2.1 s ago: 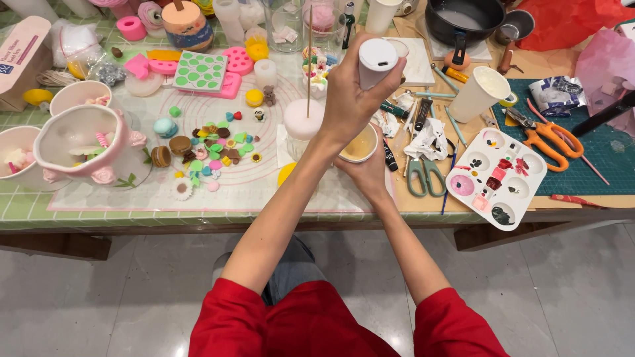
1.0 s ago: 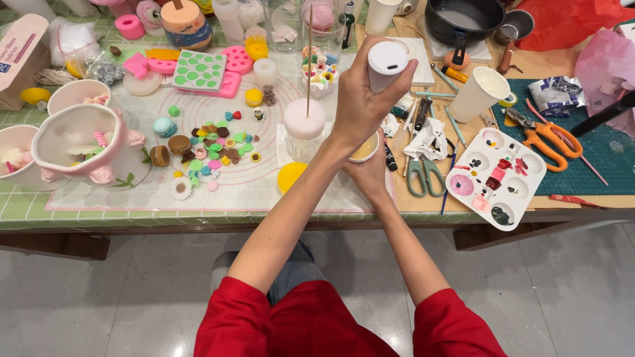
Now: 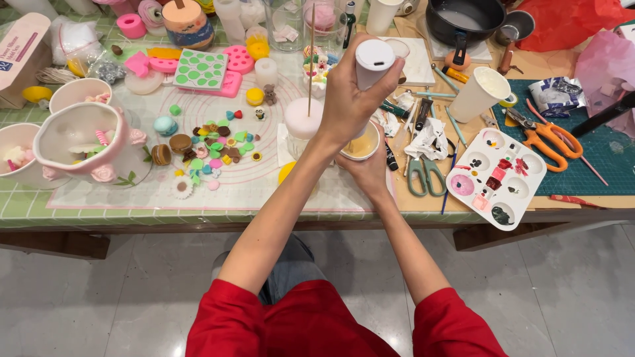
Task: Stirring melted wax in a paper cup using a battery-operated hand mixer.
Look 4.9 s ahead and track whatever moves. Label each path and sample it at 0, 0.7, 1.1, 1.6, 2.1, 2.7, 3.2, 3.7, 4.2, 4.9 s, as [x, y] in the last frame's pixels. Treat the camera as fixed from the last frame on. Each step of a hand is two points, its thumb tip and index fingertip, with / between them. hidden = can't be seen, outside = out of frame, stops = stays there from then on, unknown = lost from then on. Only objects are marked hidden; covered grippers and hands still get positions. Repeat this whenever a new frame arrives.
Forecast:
left hand: [401, 66]/[387, 56] [391, 56]/[377, 44] [391, 55]/[377, 41] [399, 56]/[385, 48] stops

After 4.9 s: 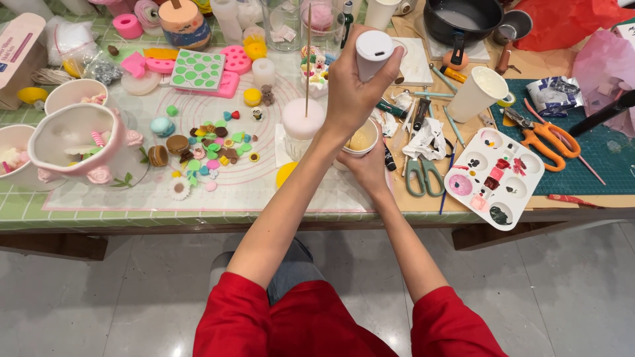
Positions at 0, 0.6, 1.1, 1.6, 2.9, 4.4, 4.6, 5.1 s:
white handheld electric mixer: [370, 68] [362, 77] [357, 78] [355, 79] [350, 79] [359, 81] stops
left hand: [401, 52]/[386, 43] [378, 42]/[380, 40] [370, 46]/[374, 40] [368, 48]/[372, 38] [365, 59]/[362, 37] [377, 66]/[374, 45] [377, 65]/[372, 43] [388, 68]/[374, 39]

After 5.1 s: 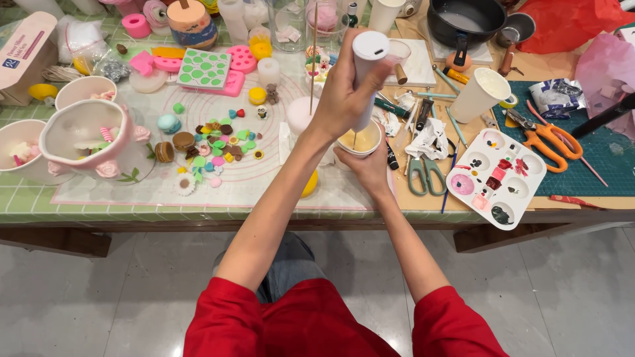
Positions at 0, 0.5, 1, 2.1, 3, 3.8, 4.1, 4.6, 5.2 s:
white handheld electric mixer: [366, 80] [367, 81] [363, 85] [331, 85] [371, 72] [372, 72] [377, 68] [380, 52] [364, 54]
left hand: [392, 71]/[378, 42] [397, 75]/[378, 42] [396, 84]/[377, 49] [364, 82]/[336, 52] [403, 61]/[385, 34] [399, 58]/[383, 30] [405, 60]/[390, 28] [415, 38]/[394, 8] [401, 38]/[378, 0]
right hand: [336, 149]/[361, 123] [336, 150]/[361, 123] [336, 154]/[362, 124] [334, 167]/[366, 129] [336, 154]/[359, 127] [351, 167]/[373, 128] [351, 162]/[377, 129] [342, 155]/[362, 126] [343, 157]/[362, 129]

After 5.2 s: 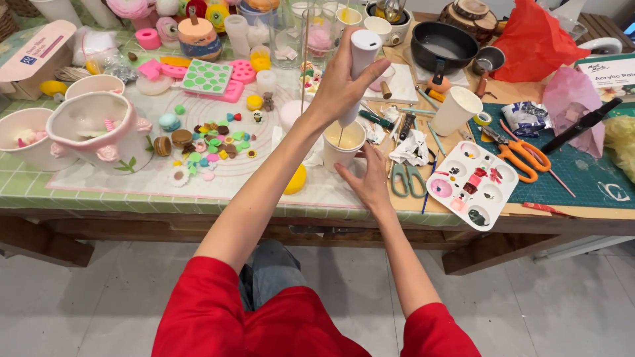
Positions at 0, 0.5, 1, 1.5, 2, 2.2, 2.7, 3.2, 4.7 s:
left hand: [387, 64]/[369, 35] [386, 61]/[368, 32] [381, 50]/[368, 35] [376, 48]/[364, 44] [384, 50]/[371, 45] [384, 51]/[371, 45] [385, 52]/[372, 48] stops

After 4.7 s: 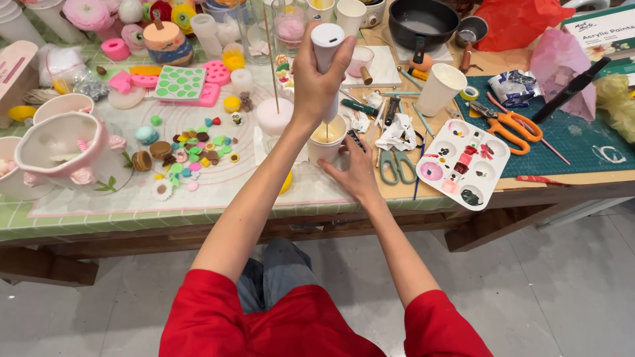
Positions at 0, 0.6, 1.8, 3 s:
white handheld electric mixer: [327, 70] [325, 71] [325, 68] [328, 86]
left hand: [352, 43]/[339, 38] [350, 43]/[337, 37] [349, 43]/[335, 36] [350, 52]/[340, 68]
right hand: [319, 164]/[336, 136] [319, 164]/[336, 139] [343, 145]/[356, 122] [431, 76]/[397, 69]

